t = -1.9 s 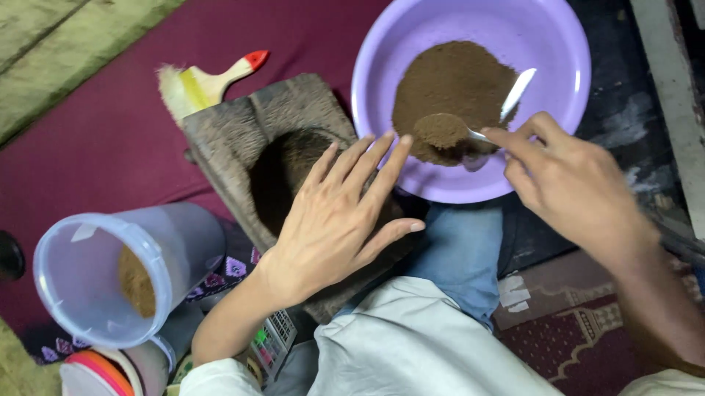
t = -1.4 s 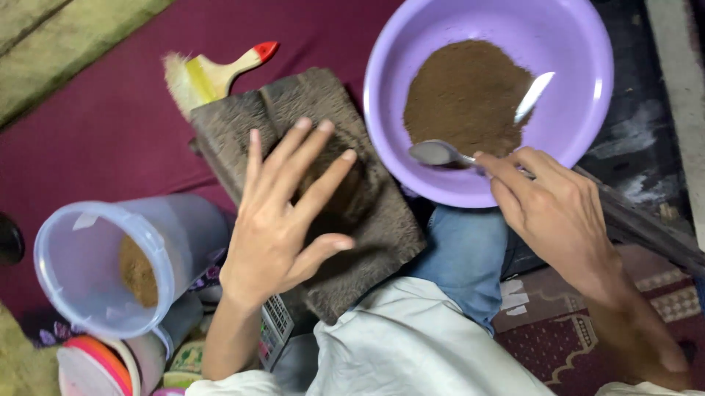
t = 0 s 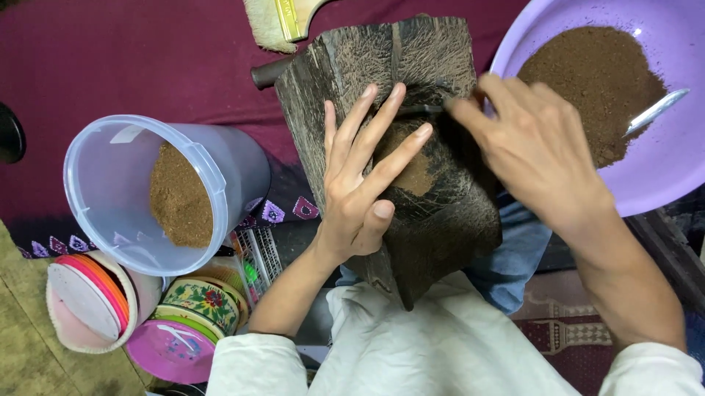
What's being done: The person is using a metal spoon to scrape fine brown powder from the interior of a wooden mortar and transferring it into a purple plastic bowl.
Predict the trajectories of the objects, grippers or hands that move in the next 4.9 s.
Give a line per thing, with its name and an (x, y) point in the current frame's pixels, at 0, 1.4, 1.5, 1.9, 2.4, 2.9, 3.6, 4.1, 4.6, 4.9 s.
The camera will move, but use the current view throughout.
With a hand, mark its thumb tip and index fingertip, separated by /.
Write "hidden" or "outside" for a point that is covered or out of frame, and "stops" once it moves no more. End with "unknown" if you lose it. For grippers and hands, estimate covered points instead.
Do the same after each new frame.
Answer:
metal spoon: (432, 109) (420, 120) (423, 125) (428, 177) (528, 181) (661, 137) (462, 143) (425, 150) (433, 125) (462, 154)
left hand: (384, 210)/(426, 132) (383, 207)/(422, 133) (384, 208)/(421, 132) (387, 211)/(424, 132) (519, 233)/(540, 146) (580, 227)/(587, 170) (393, 284)/(403, 163) (376, 285)/(405, 168) stops
right hand: (478, 111)/(457, 97) (470, 126)/(441, 113) (475, 131)/(437, 117) (447, 181)/(434, 168) (559, 201)/(536, 172) (693, 186)/(681, 144) (496, 168)/(491, 163) (468, 177)/(443, 148) (476, 143)/(454, 124) (512, 175)/(488, 148)

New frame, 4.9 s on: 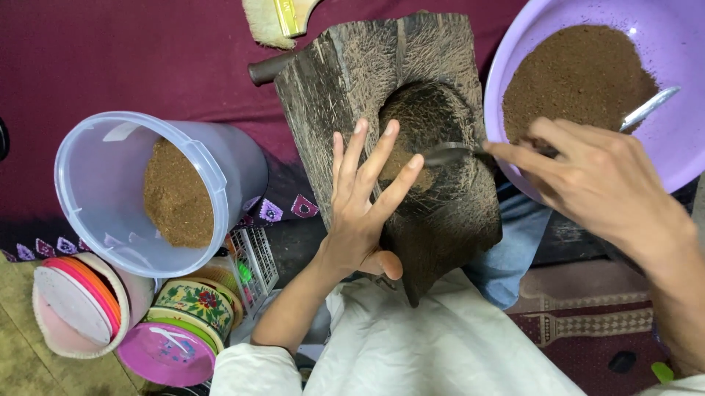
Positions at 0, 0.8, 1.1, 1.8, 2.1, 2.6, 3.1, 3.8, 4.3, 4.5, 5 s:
metal spoon: (467, 150) (455, 156) (460, 152) (453, 166) (428, 166) (436, 152) (417, 176) (532, 195) (638, 147) (648, 154) (431, 176)
left hand: (394, 283)/(419, 164) (399, 281)/(418, 161) (401, 275)/(419, 161) (403, 271)/(419, 159) (401, 272)/(417, 157) (400, 276)/(416, 156) (401, 287)/(420, 155) (546, 276)/(534, 113) (579, 238)/(603, 152) (555, 233)/(574, 139) (403, 247)/(386, 126)
right hand: (516, 170)/(494, 144) (511, 153)/(474, 143) (518, 152)/(474, 137) (487, 189)/(463, 156) (442, 168)/(464, 175) (473, 183)/(458, 160) (434, 180)/(423, 169) (564, 217)/(548, 188) (669, 191)/(653, 156) (670, 186)/(664, 161) (473, 197)/(450, 178)

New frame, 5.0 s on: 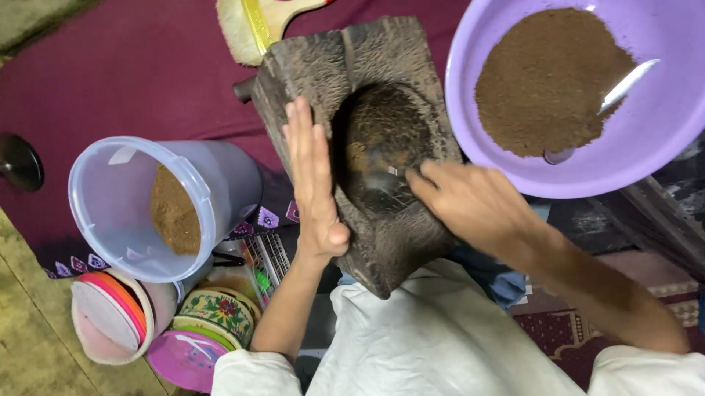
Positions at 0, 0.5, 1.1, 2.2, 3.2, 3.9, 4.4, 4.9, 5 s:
metal spoon: (397, 173) (387, 149) (373, 111) (388, 146) (385, 151) (397, 147) (386, 169) (527, 155) (595, 147)
left hand: (341, 237)/(316, 128) (332, 228)/(330, 132) (332, 234)/(331, 132) (336, 232)/(332, 130) (332, 227)/(327, 130) (332, 225)/(329, 130) (335, 246)/(332, 127) (504, 231)/(490, 123) (538, 259)/(540, 154)
right hand: (440, 190)/(415, 173) (417, 166)/(405, 147) (404, 111)/(397, 103) (429, 142)/(421, 141) (418, 161)/(401, 147) (432, 163)/(418, 151) (404, 167)/(412, 171) (562, 174)/(546, 153) (625, 168)/(616, 145)

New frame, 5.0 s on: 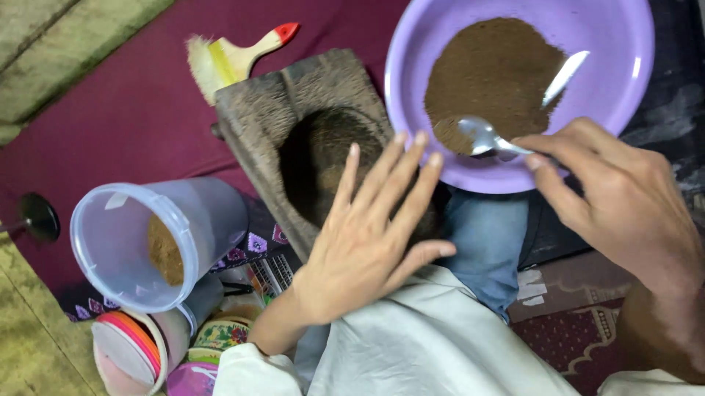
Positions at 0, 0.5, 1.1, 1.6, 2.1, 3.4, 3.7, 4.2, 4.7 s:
metal spoon: (502, 144) (528, 136) (350, 179) (341, 188) (350, 156) (322, 152) (338, 165) (317, 170) (323, 189)
left hand: (457, 251)/(438, 158) (380, 249)/(363, 149) (273, 266)/(268, 167) (267, 272)/(277, 167) (269, 268)/(279, 168) (271, 262)/(277, 169) stops
right hand: (529, 159)/(519, 140) (572, 163)/(542, 141) (375, 196)/(377, 209) (369, 195)/(355, 187) (389, 166)/(371, 152) (351, 137)/(349, 146) (377, 155)/(369, 159) (346, 160)/(339, 163) (360, 202)/(337, 182)

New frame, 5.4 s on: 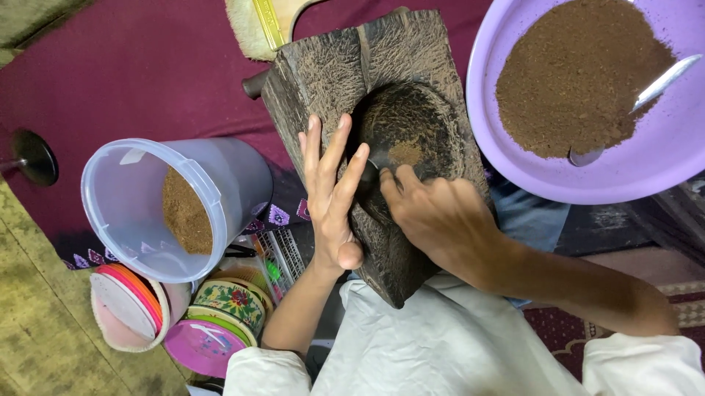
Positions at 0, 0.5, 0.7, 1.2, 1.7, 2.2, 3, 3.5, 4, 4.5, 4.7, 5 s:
metal spoon: (374, 172) (388, 180) (399, 174) (399, 175) (407, 171) (390, 164) (386, 116) (421, 142) (435, 174) (666, 151) (671, 132) (666, 135)
left hand: (349, 265)/(364, 152) (355, 262)/(369, 149) (351, 259)/(366, 149) (355, 253)/(369, 144) (353, 257)/(368, 145) (352, 261)/(369, 151) (349, 257)/(368, 151) (348, 264)/(370, 157) (383, 249)/(380, 141) (576, 251)/(594, 141) (577, 243)/(579, 156) (525, 227)/(518, 131)
right hand: (395, 181)/(392, 178) (422, 209)/(414, 205) (446, 190)/(450, 205) (427, 201)/(437, 209) (450, 191)/(443, 183) (410, 193)/(401, 170) (424, 114)/(402, 103) (467, 136)/(458, 137) (471, 176)/(451, 161) outside/(701, 146) (704, 163)/(692, 128) (699, 164)/(687, 137)

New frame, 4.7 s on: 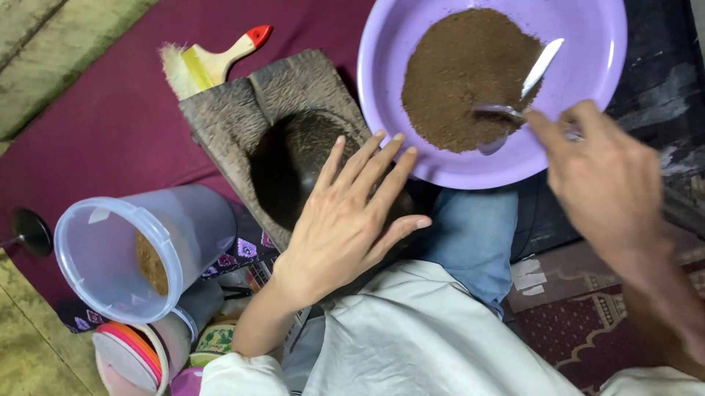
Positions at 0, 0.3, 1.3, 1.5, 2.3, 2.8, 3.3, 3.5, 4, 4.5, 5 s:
metal spoon: (518, 116) (508, 119) (315, 153) (334, 158) (311, 152) (343, 187) (395, 162) (489, 126) (491, 114) (336, 192) (322, 196)
left hand: (429, 223)/(414, 150) (370, 216)/(350, 140) (230, 268)/(242, 171) (234, 269)/(244, 171) (235, 267)/(245, 172) (234, 269)/(241, 171) (326, 252)/(287, 153) (404, 217)/(382, 122) (274, 250)/(290, 149) (241, 276)/(248, 171) (243, 282)/(258, 173)
right hand: (552, 136)/(530, 109) (540, 138)/(523, 118) (358, 145)/(341, 151) (381, 140)/(363, 150) (353, 148)/(323, 141) (364, 184)/(358, 175) (430, 172)/(409, 150) (528, 129)/(502, 117) (538, 133)/(504, 113) (356, 194)/(361, 216) (359, 197)/(335, 194)

